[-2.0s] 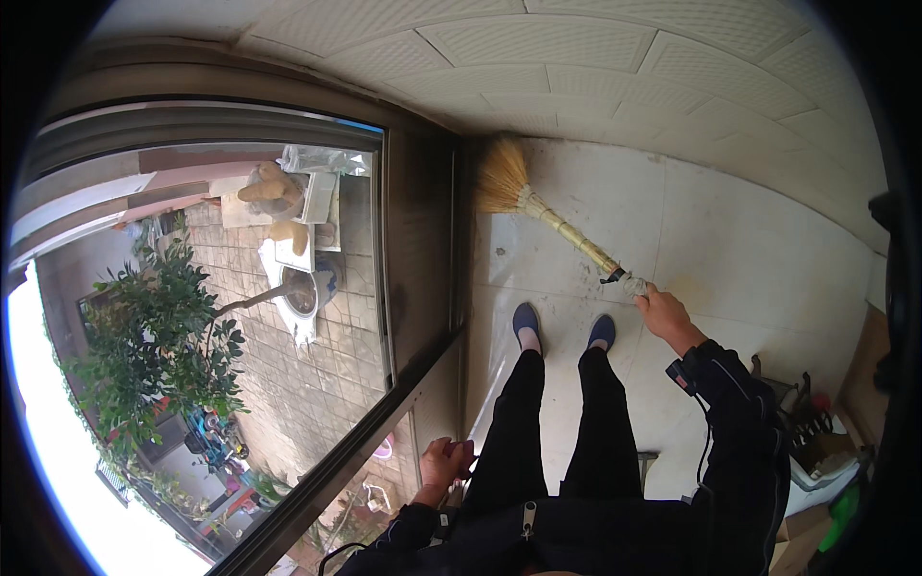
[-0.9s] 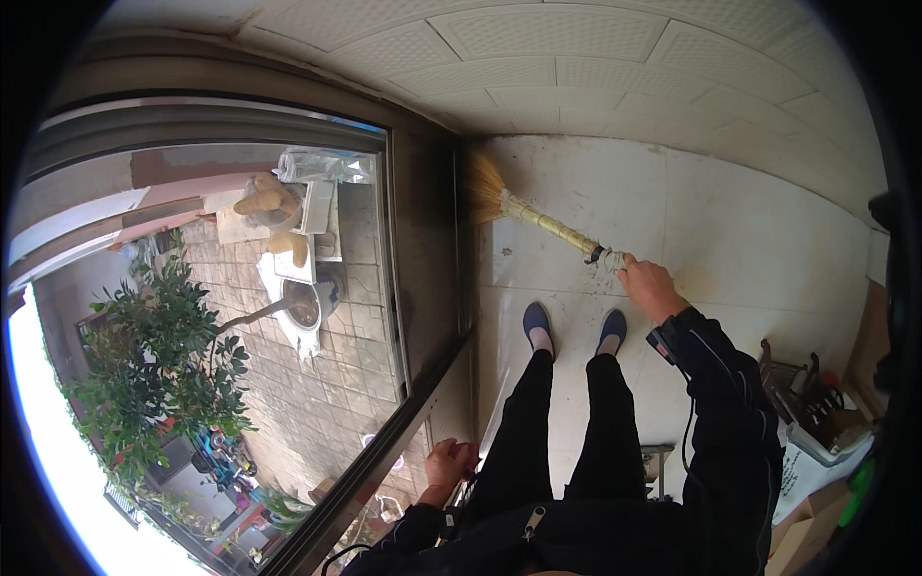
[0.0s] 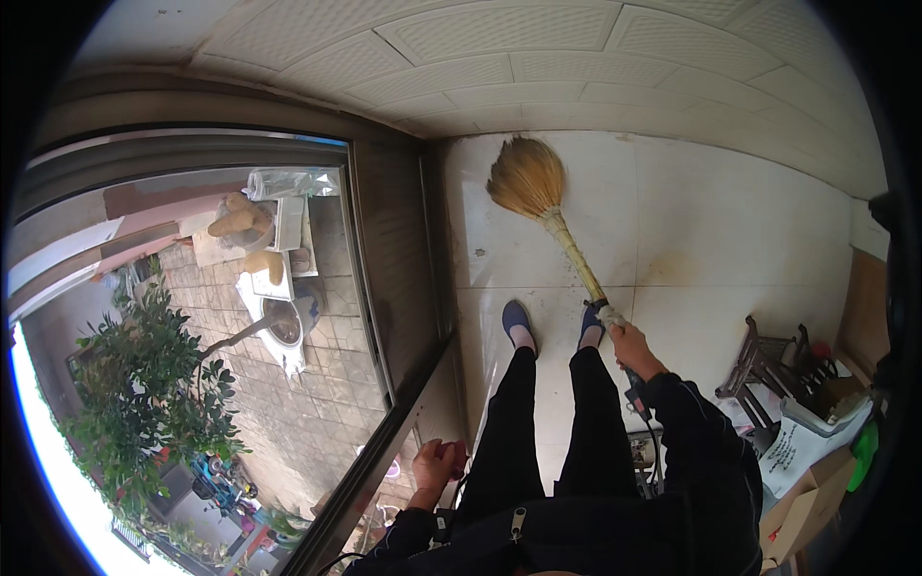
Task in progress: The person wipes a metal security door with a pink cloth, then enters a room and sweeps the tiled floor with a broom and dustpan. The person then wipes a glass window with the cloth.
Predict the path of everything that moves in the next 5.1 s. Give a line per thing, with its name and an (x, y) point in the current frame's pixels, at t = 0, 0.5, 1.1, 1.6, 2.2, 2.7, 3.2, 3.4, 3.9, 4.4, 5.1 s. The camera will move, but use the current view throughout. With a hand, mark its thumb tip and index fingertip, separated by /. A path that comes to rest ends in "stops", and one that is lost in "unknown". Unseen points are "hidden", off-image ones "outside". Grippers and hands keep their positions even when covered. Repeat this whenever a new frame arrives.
straw broom: (565, 242) (569, 213) (723, 253) (569, 233) (538, 234) (483, 247) (469, 226) (467, 240) (506, 220) (521, 296) (545, 261)
pink cloth: (457, 459) (451, 454) (458, 449) (459, 461) (459, 465) (455, 461) (454, 463) (448, 462) (448, 464) (474, 480) (498, 517)
left hand: (451, 447)/(440, 441) (446, 444)/(435, 436) (456, 438)/(445, 431) (455, 451)/(444, 444) (454, 455)/(443, 449) (450, 452)/(439, 446) (449, 453)/(439, 447) (443, 451)/(433, 445) (442, 454)/(433, 449) (468, 473)/(458, 468) (492, 510)/(482, 506)
right hand: (613, 328)/(617, 337) (621, 275)/(629, 275) (696, 344)/(695, 343) (557, 309)/(559, 309) (597, 346)/(602, 306) (507, 336)/(520, 300) (494, 325)/(508, 288) (503, 321)/(512, 287) (533, 320)/(543, 281) (590, 364)/(581, 332) (580, 336)/(578, 301)

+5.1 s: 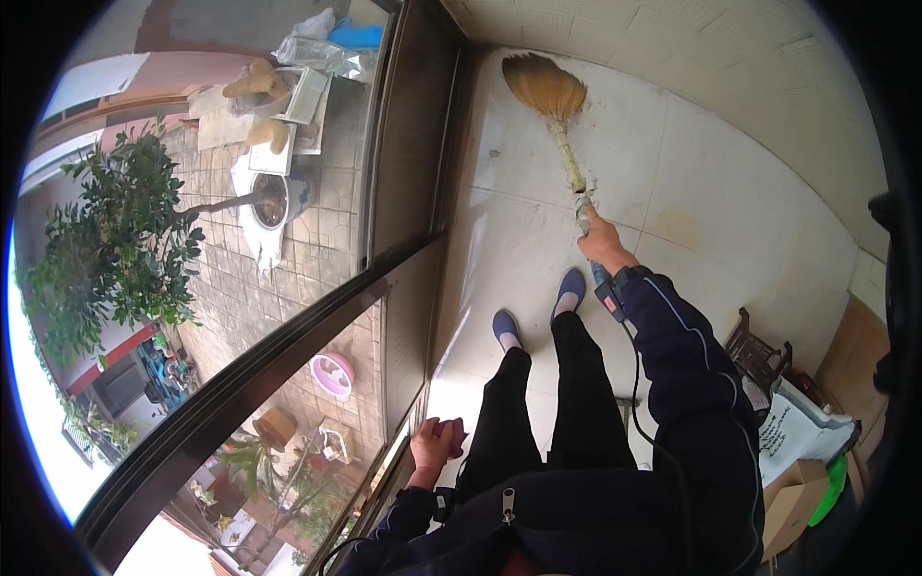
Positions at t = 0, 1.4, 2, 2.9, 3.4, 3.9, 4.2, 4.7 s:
straw broom: (566, 153) (601, 282) (602, 133) (562, 215) (484, 143) (491, 138) (496, 147) (499, 146)
pink cloth: (454, 436) (473, 465) (478, 474) (456, 455) (418, 441) stops
left hand: (448, 425)/(438, 420) (470, 455)/(460, 451) (475, 466)/(464, 462) (452, 446)/(442, 442) (415, 433)/(406, 429) stops
right hand: (587, 239)/(591, 204) (633, 374)/(638, 343) (623, 214)/(625, 189) (604, 330)/(612, 296) (492, 213)/(502, 194) (467, 205)/(487, 187) (476, 210)/(495, 192) (482, 210)/(504, 191)

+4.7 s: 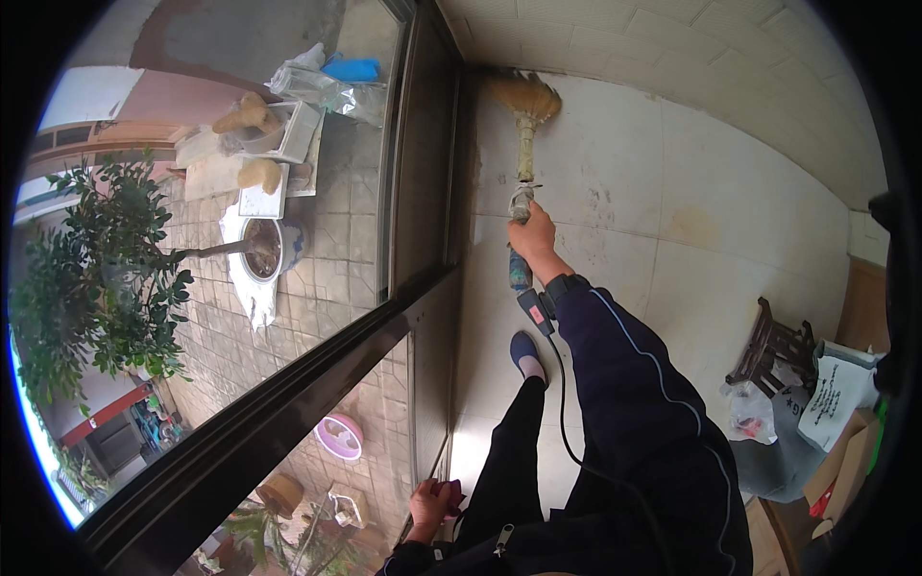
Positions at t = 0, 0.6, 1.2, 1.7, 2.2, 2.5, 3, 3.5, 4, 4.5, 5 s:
straw broom: (526, 153) (582, 181) (558, 150) (506, 144) (561, 289) (604, 283) (630, 243) (722, 279) (669, 314) (630, 379) (560, 353)
pink cloth: (452, 497) (451, 493) (460, 494) (472, 501) (490, 509) (506, 514) (530, 523) (522, 514) (494, 512) (453, 527) (481, 551)
left hand: (447, 487)/(437, 482) (445, 482)/(434, 476) (455, 485)/(444, 478) (466, 493)/(456, 490) (485, 500)/(473, 497) (501, 504)/(489, 501) (525, 514)/(512, 511) (517, 503)/(504, 500) (491, 502)/(479, 495) (451, 517)/(441, 511) (476, 544)/(465, 540)
right hand: (514, 223)/(533, 202) (569, 254)/(589, 232) (550, 212)/(563, 195) (521, 217)/(528, 189) (624, 371)/(616, 338) (679, 374)/(674, 340) (662, 325)/(660, 295) (731, 389)/(742, 358) (653, 382)/(661, 364) (643, 474)/(653, 445) (585, 417)/(584, 392)

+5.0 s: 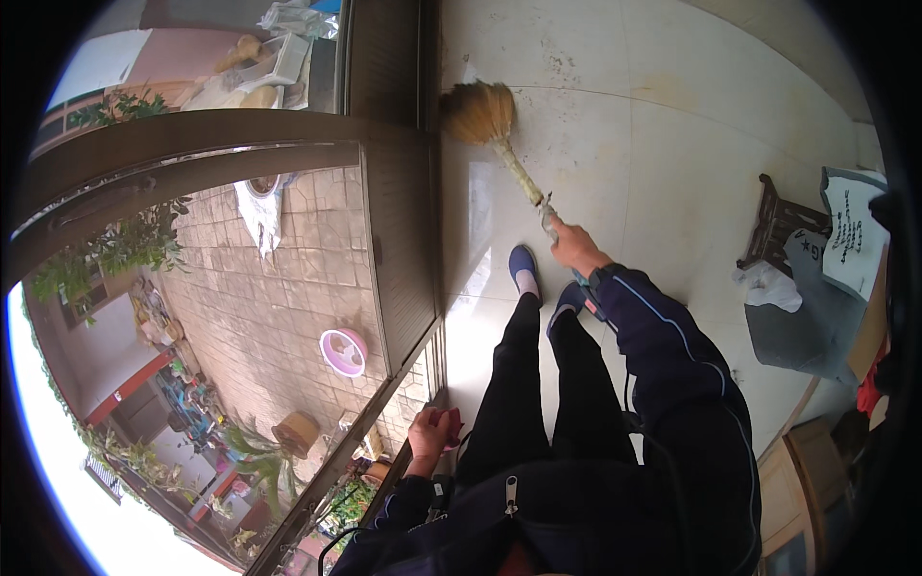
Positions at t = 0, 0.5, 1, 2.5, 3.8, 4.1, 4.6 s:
straw broom: (520, 173) (605, 258) (580, 269) (732, 366) (537, 329) (595, 349) (617, 302)
long-handled dustpan: (661, 326) (661, 326) (661, 326) (661, 335) (491, 377) (491, 379) (497, 352)
pink cloth: (452, 426) (454, 437) (429, 438) (646, 387) (481, 449) (480, 447) (486, 415)
left hand: (446, 414)/(435, 410) (449, 426)/(439, 420) (425, 428)/(415, 418) (668, 388)/(682, 358) (479, 433)/(449, 420) (475, 432)/(447, 418) (481, 403)/(456, 385)
right hand: (559, 247)/(556, 221) (660, 366)/(662, 330) (594, 350)/(600, 323) (697, 438)/(712, 419) (595, 375)/(588, 358) (652, 411)/(644, 391) (627, 375)/(635, 347)

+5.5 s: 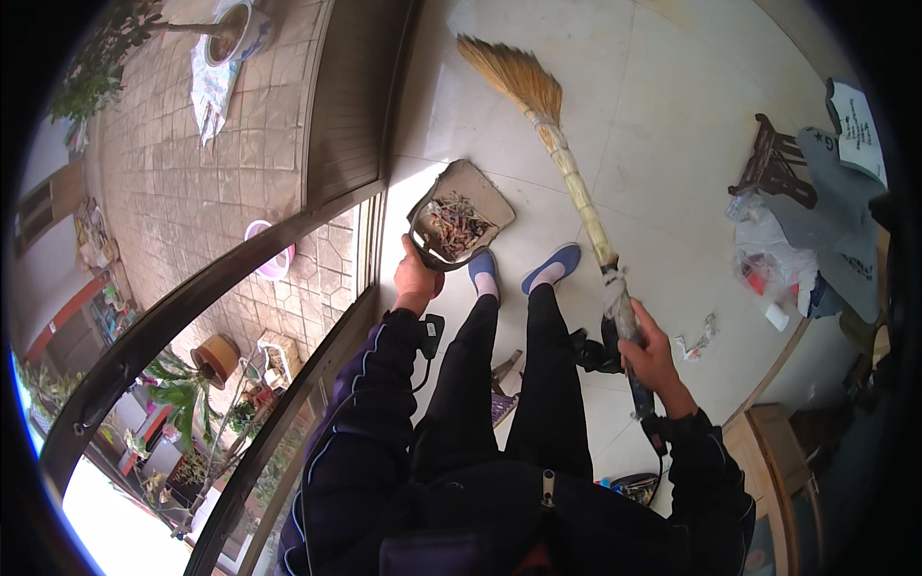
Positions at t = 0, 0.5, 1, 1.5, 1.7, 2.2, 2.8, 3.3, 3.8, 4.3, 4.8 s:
straw broom: (579, 194) (507, 279) (522, 296) (523, 278) (510, 244) (496, 302) (643, 310) (722, 333) (782, 253) (788, 227) (788, 227)
long-handled dustpan: (460, 219) (447, 233) (441, 236) (432, 233) (420, 240) (419, 244) (548, 203) (604, 217) stops
pink cloth: (436, 284) (429, 286) (415, 299) (389, 306) (389, 306) (389, 301) (519, 269) (609, 274) (569, 282) (556, 292) (655, 345)
left hand: (436, 264)/(403, 235) (427, 268)/(395, 243) (411, 279)/(385, 250) (391, 284)/(359, 260) (389, 287)/(355, 266) (392, 276)/(359, 252) (530, 258)/(535, 204) (614, 260)/(643, 224) (578, 274)/(589, 237) (570, 284)/(569, 252) (677, 343)/(680, 320)
right hand: (622, 342)/(628, 299) (563, 392)/(562, 356) (542, 399)/(549, 366) (564, 414)/(570, 375) (536, 365)/(543, 331) (551, 422)/(549, 388) (626, 424)/(634, 400) (749, 409)/(739, 399) (838, 299)/(836, 288) (833, 283)/(830, 277) (655, 353)/(643, 334)

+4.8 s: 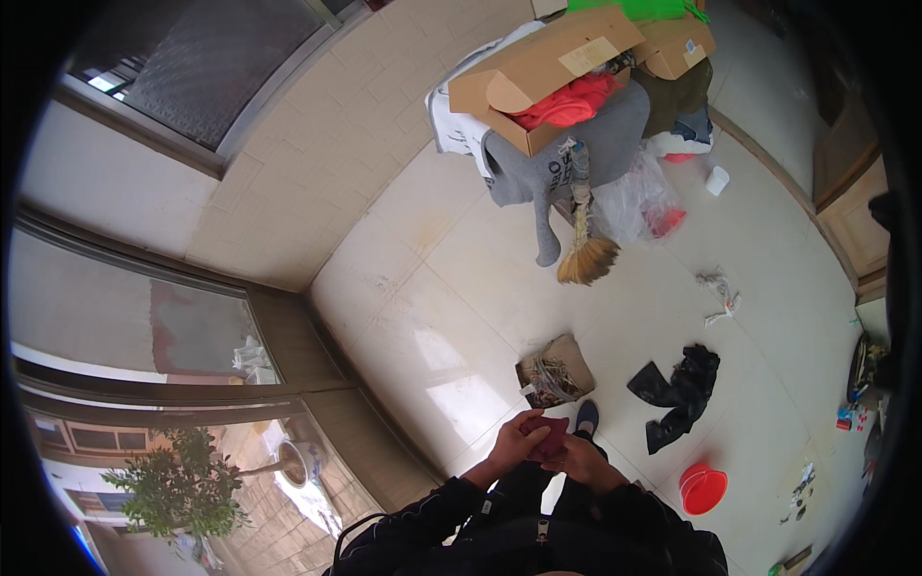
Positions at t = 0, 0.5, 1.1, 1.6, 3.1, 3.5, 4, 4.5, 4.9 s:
pink cloth: (546, 438) (531, 436) (633, 437) (467, 378) (318, 184) (335, 131) (344, 37) (362, 30) (307, 78)
left hand: (543, 427)/(542, 412) (497, 418)/(495, 422) (561, 456)/(561, 437) (406, 371)/(415, 363) (291, 178)/(324, 176) (304, 171)/(309, 163) (294, 200)/(295, 207) (306, 206)/(308, 216) (298, 194)/(298, 204)
right hand: (559, 437)/(544, 438) (598, 435)/(602, 437) (693, 390)/(686, 398) (524, 399)/(522, 394) (327, 165)/(325, 179) (338, 121)/(339, 125) (345, 37)/(349, 31) (342, 47)/(349, 37) (312, 86)/(303, 82)

